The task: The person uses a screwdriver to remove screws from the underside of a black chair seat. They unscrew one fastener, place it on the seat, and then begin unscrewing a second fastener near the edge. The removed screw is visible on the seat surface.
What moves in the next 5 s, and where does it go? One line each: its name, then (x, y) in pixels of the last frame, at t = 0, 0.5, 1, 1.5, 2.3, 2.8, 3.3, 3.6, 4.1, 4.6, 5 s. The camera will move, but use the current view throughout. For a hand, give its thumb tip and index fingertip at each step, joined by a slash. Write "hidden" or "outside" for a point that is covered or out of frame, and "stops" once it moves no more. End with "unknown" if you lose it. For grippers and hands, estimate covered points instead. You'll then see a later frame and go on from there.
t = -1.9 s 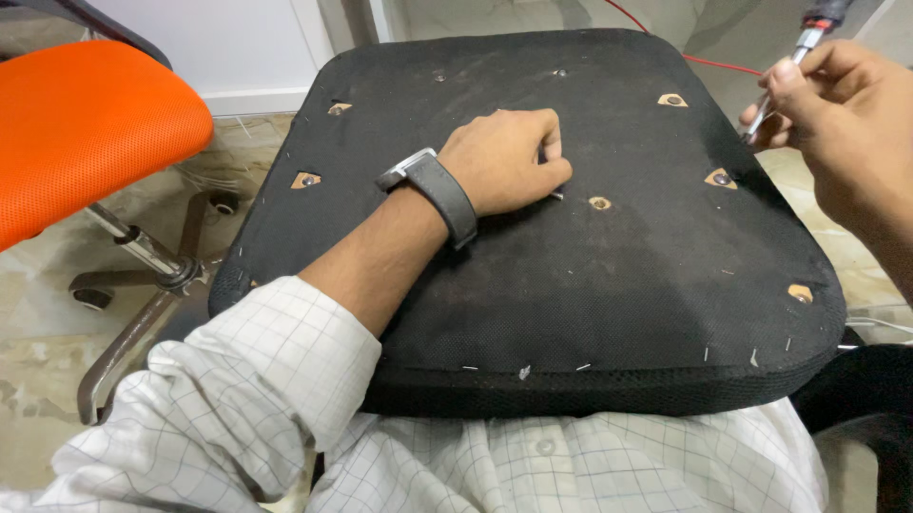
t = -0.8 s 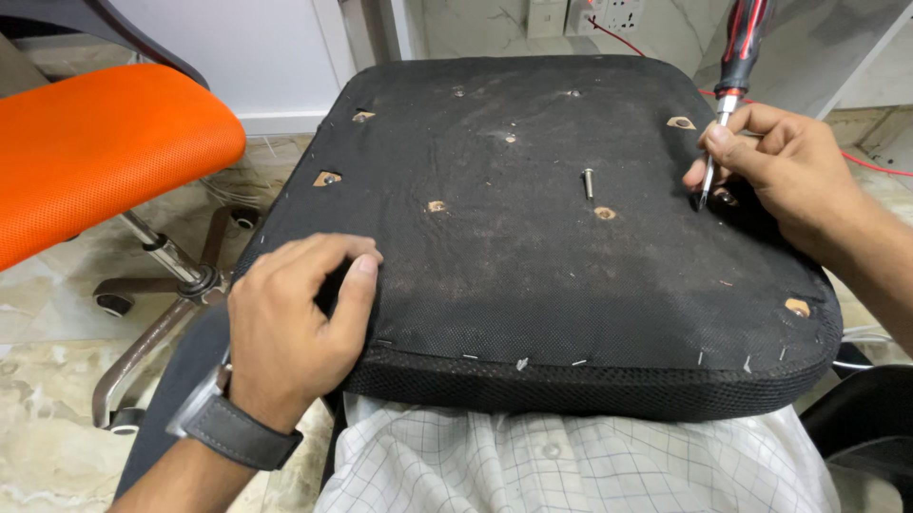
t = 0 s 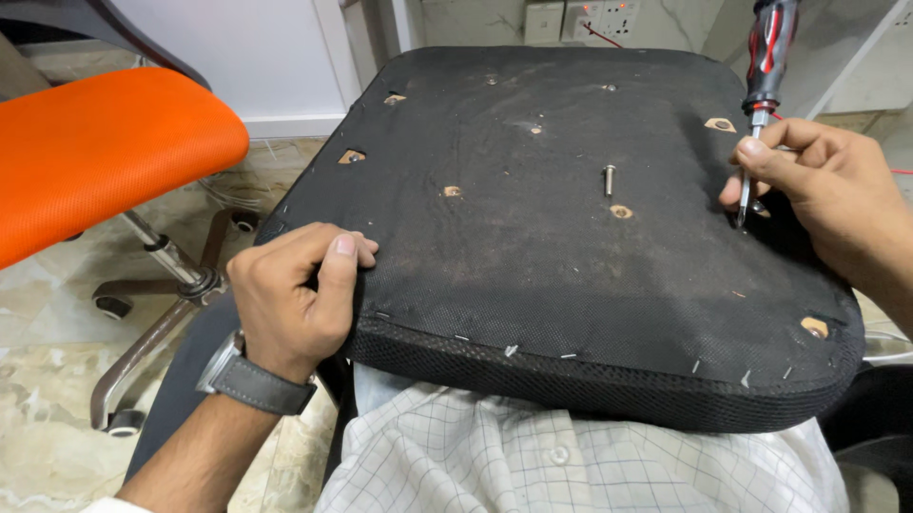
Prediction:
black chair seat: (556, 225) (536, 194) (521, 178) (521, 186) (517, 200) (510, 199) (510, 207) (523, 206) (537, 209) (544, 205) (554, 208)
red and black screwdriver: (762, 103) (754, 106) (774, 97) (747, 97) (756, 113) (739, 129) (639, 123) (634, 94) (638, 113) (621, 109) (634, 107)
long silver screw: (609, 180) (609, 180) hidden hidden (496, 191) (478, 186) (431, 190) hidden hidden hidden hidden
left hand: (342, 234)/(360, 252) (420, 144)/(393, 150) (571, 166)/(556, 121) (503, 153)/(519, 150) (572, 365)/(531, 220) (520, 331)/(515, 226) (430, 203)/(449, 185) (431, 197)/(450, 185) (417, 175)/(424, 165) (420, 177)/(424, 169) (424, 181)/(426, 171)
right hand: (743, 147)/(739, 163) (716, 154)/(717, 168) (706, 154)/(696, 168) (658, 172)/(651, 183) (682, 181)/(676, 195) (647, 200)/(647, 216) (586, 201)/(579, 215) (666, 135)/(669, 156) (676, 131)/(683, 127) (646, 135)/(667, 129) (664, 135)/(691, 132)

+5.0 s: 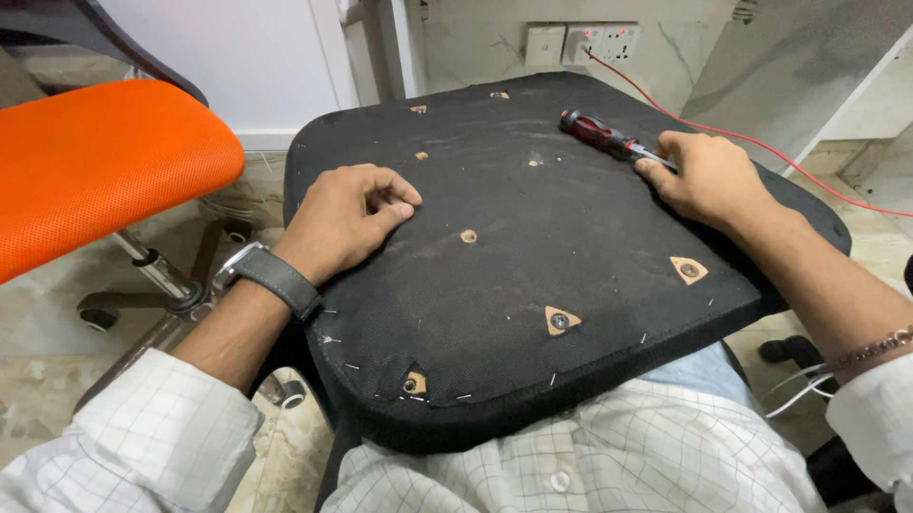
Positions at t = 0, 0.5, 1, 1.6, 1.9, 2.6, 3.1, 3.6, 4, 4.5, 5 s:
black chair seat: (535, 239) (561, 233) (564, 231) (555, 243) (556, 248) (558, 244) (530, 221) stops
red and black screwdriver: (613, 143) (642, 140) (704, 120) (732, 146) (737, 156) (627, 190) (634, 187) (633, 192) (577, 174) (543, 130) (483, 125)
left hand: (407, 211)/(410, 202) (425, 210)/(431, 204) (421, 210)/(424, 200) (358, 198)/(362, 184) (352, 205)/(354, 185) (510, 321)/(484, 232) (507, 337)/(502, 250) (497, 341)/(502, 316) (506, 341)/(504, 327) (510, 333)/(495, 315) (489, 312)/(470, 292)
right hand: (642, 170)/(668, 167) (669, 169)/(695, 162) (743, 140)/(759, 141) (760, 176)/(778, 182) (769, 192)/(791, 203) (686, 216)/(702, 212) (693, 218)/(707, 216) (690, 227)/(701, 219) (641, 202)/(636, 226) (575, 169)/(585, 218) (522, 166)/(553, 205)

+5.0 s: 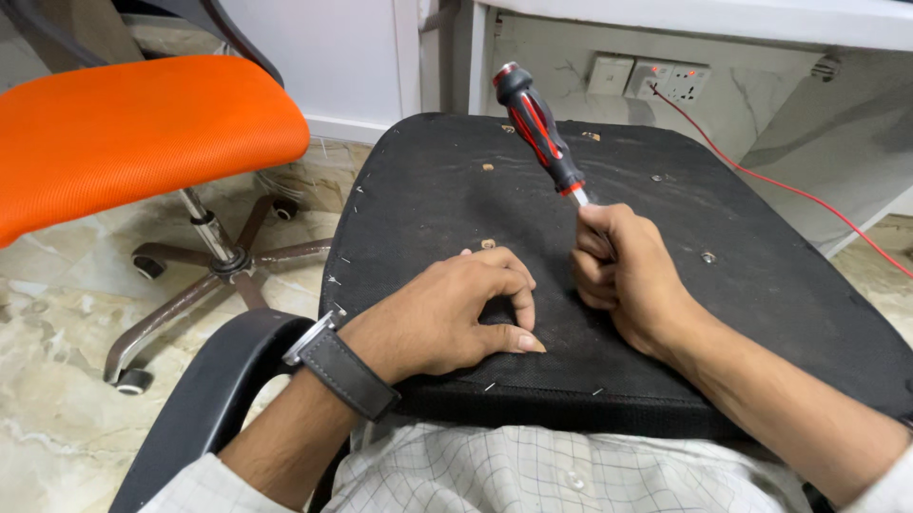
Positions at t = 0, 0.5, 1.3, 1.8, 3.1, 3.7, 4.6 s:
red and black screwdriver: (556, 164) (536, 147) (530, 157) (626, 197) (571, 215) (568, 224) (534, 221)
left hand: (535, 355)/(517, 330) (540, 334)/(527, 312) (541, 341)/(534, 321) (549, 345)/(544, 323) (520, 341)/(513, 328) (522, 345)/(508, 327) (528, 352)/(512, 321)
right hand: (589, 210)/(615, 255) (568, 189)/(604, 226) (556, 195)/(587, 231) (585, 253)/(577, 285) (536, 290)/(510, 297) (547, 281)/(513, 288) (528, 301)/(518, 311)

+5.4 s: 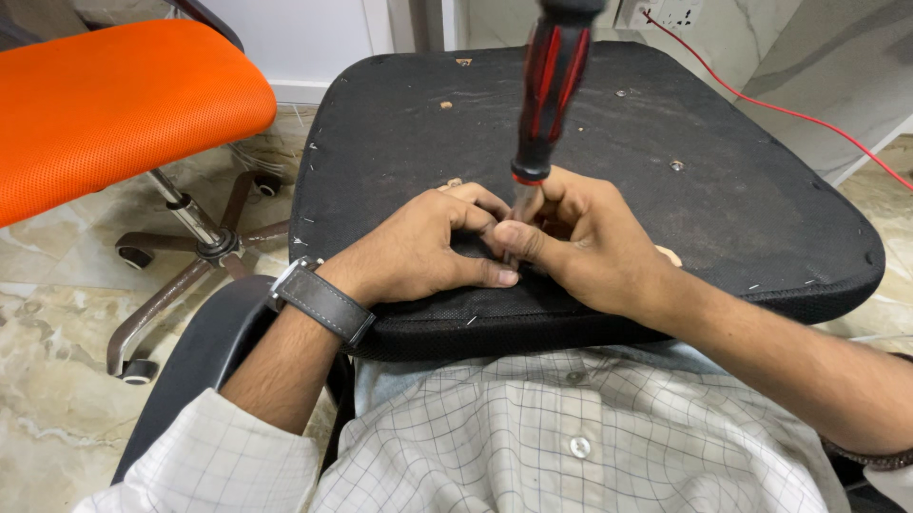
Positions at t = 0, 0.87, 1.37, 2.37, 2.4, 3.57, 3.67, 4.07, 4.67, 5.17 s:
red and black screwdriver: (539, 135) (556, 134) (570, 124) (548, 128) (547, 128) (542, 129) (544, 127) (525, 120) stops
left hand: (513, 283)/(503, 266) (514, 278)/(502, 263) (512, 280)/(503, 264) (506, 282)/(501, 268) (506, 282)/(499, 269) (514, 281)/(492, 270) (515, 281)/(483, 272) (517, 277)/(508, 253) (516, 277)/(494, 263) (516, 277)/(506, 250)
right hand: (502, 229)/(508, 233) (521, 215)/(490, 217) (519, 212)/(504, 213) (509, 230)/(517, 232) (510, 231)/(514, 233) (513, 225)/(518, 224) (511, 221)/(519, 226) (509, 227)/(508, 234) (508, 230)/(491, 230) (506, 223)/(491, 222)

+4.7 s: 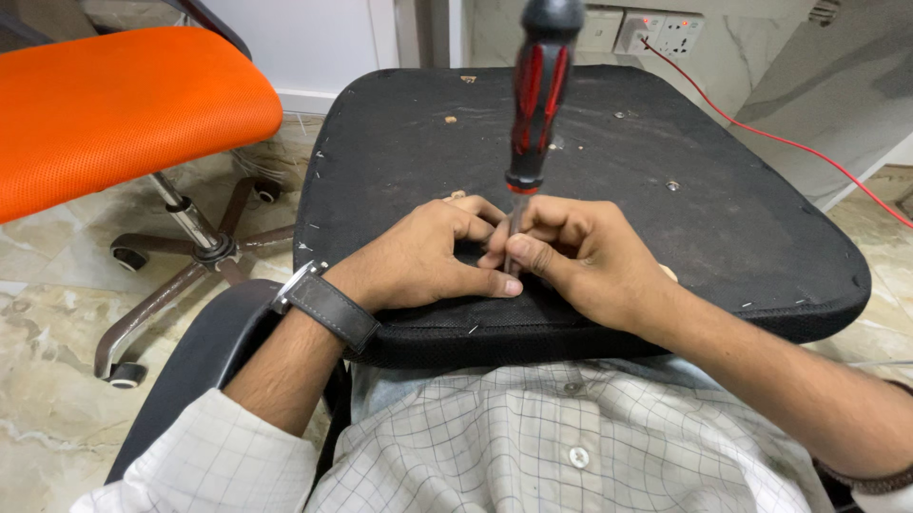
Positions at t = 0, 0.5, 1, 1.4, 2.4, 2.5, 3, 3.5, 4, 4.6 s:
red and black screwdriver: (531, 143) (527, 140) (567, 147) (556, 151) (558, 144) (562, 145) (561, 144) (561, 148) (542, 144) (548, 147)
right hand: (509, 247)/(492, 247) (508, 241)/(493, 239) (518, 234)/(516, 241) (517, 240)/(524, 243) (526, 234)/(505, 232) (525, 235)/(513, 232) (528, 230)/(512, 226) (529, 234)/(506, 250) (522, 229)/(503, 236) (525, 229)/(500, 244)

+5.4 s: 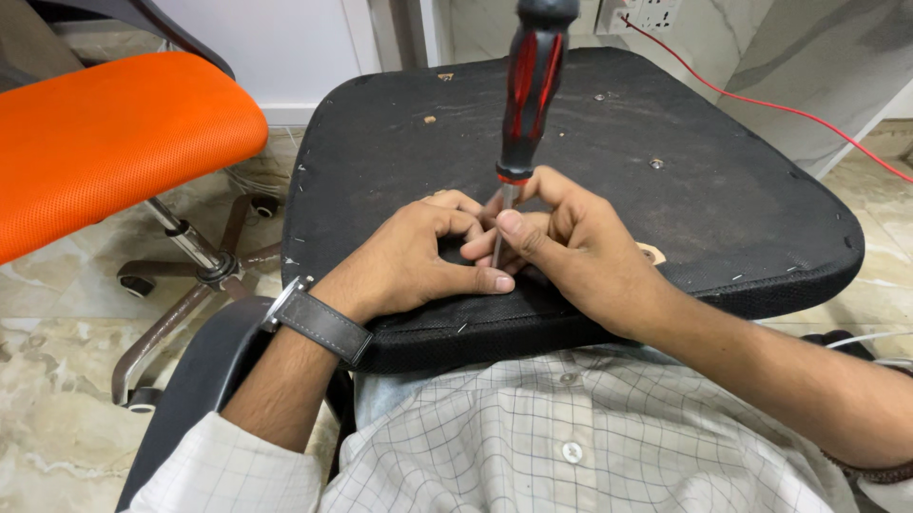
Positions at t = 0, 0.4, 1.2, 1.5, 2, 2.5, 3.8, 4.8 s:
left hand: (507, 288)/(471, 272) (503, 288)/(460, 274) (504, 291)/(469, 277) (505, 288)/(483, 268) (504, 290)/(472, 275) (504, 289)/(469, 275) (507, 287)/(492, 261) (509, 286)/(486, 267)
right hand: (509, 214)/(490, 216) (506, 219)/(494, 224) (498, 233)/(492, 226) (500, 230)/(480, 237) (499, 223)/(498, 221) (497, 229)/(490, 224) (496, 232)/(470, 239) (507, 222)/(498, 231)

